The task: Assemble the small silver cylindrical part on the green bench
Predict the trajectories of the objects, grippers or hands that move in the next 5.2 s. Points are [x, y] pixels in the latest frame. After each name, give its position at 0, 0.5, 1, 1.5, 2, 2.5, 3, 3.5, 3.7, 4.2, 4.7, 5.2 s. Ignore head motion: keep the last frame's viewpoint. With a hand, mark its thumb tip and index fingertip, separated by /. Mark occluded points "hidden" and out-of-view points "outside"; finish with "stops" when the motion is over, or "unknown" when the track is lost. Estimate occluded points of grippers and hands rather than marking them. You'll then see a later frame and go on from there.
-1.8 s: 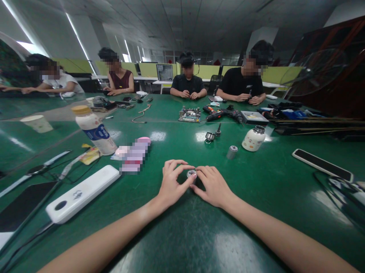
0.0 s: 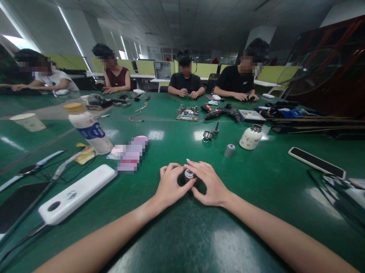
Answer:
right hand: [195, 188]/[185, 167] [194, 187]/[183, 172] [192, 179]/[195, 163] [197, 174]/[194, 158] [191, 185]/[184, 170] [192, 184]/[184, 173] [198, 170]/[198, 160] [201, 166]/[202, 156] [201, 165]/[200, 164] [195, 172]/[190, 169] [196, 175]/[190, 164] [205, 162]/[203, 160]

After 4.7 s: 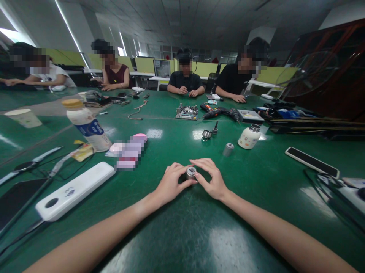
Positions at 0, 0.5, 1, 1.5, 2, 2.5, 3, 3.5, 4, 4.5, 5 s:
left hand: [195, 182]/[194, 175] [196, 182]/[196, 168] [196, 182]/[195, 169] [195, 183]/[195, 168] [195, 183]/[192, 177] [196, 183]/[196, 170] [197, 183]/[196, 168] [196, 183]/[195, 168] [194, 180]/[192, 164] [194, 179]/[195, 168] [195, 180]/[195, 172]
right hand: [195, 173]/[189, 163] [203, 160]/[202, 159] [205, 163]/[206, 160] [198, 165]/[193, 162] [194, 172]/[188, 167] [197, 170]/[193, 166] [195, 169]/[193, 168] [203, 159]/[202, 158] [204, 161]/[205, 159] [195, 164]/[192, 161] [193, 168]/[190, 165]

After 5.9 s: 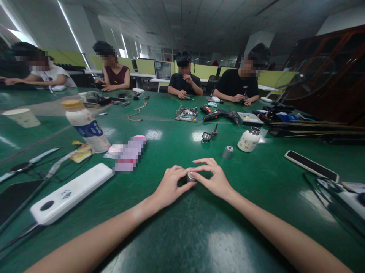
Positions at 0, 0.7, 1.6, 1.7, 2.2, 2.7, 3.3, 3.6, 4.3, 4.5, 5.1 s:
right hand: [192, 173]/[190, 171] [202, 168]/[201, 162] [196, 167]/[196, 166] [196, 168]/[197, 163] [201, 164]/[201, 161] [203, 165]/[202, 164] [194, 173]/[192, 174] [194, 173]/[193, 174] [192, 175]/[192, 173] [199, 165]/[200, 164] [207, 165]/[207, 163]

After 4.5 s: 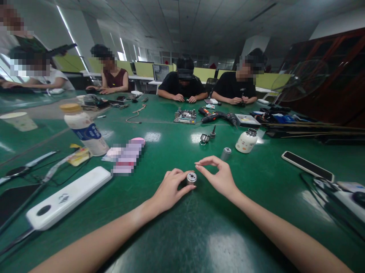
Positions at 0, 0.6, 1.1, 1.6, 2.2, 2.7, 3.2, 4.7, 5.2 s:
tiny silver metal insert: [196, 164] hidden hidden hidden [182, 235] [179, 226] [192, 174] hidden hidden
right hand: [197, 167]/[198, 165] [206, 167]/[205, 164] [194, 174]/[190, 173] [195, 168]/[195, 163] [183, 238]/[180, 234] [178, 231]/[173, 226] [193, 175]/[189, 174] [205, 164]/[205, 165] [202, 165]/[203, 154]

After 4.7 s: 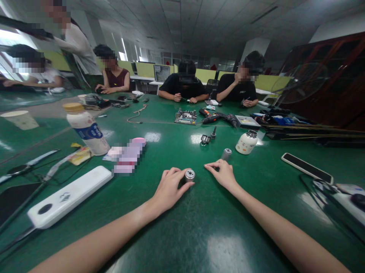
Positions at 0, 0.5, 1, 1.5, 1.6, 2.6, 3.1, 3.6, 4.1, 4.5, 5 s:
right hand: [206, 165]/[205, 166] [203, 165]/[203, 155] [193, 176]/[191, 167] [195, 171]/[196, 165] [199, 167]/[201, 161] [193, 174]/[193, 172] [196, 171]/[197, 166] [194, 174]/[195, 169] [205, 166]/[206, 163] [203, 168]/[205, 164] [194, 174]/[194, 171]

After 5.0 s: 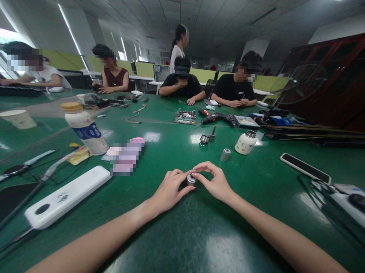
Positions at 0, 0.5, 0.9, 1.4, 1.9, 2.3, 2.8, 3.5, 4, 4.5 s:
left hand: [194, 189]/[195, 176] [194, 189]/[195, 177] [192, 184]/[193, 167] [189, 184]/[198, 178] [192, 181]/[196, 178] [178, 168]/[181, 164] [176, 168]/[178, 167] [189, 179]/[193, 171] [190, 180]/[191, 173] [176, 168]/[176, 163]
right hand: [193, 174]/[193, 171] [197, 168]/[198, 167] [198, 174]/[195, 166] [190, 187]/[189, 176] [188, 189]/[188, 177] [187, 191]/[186, 177] stops

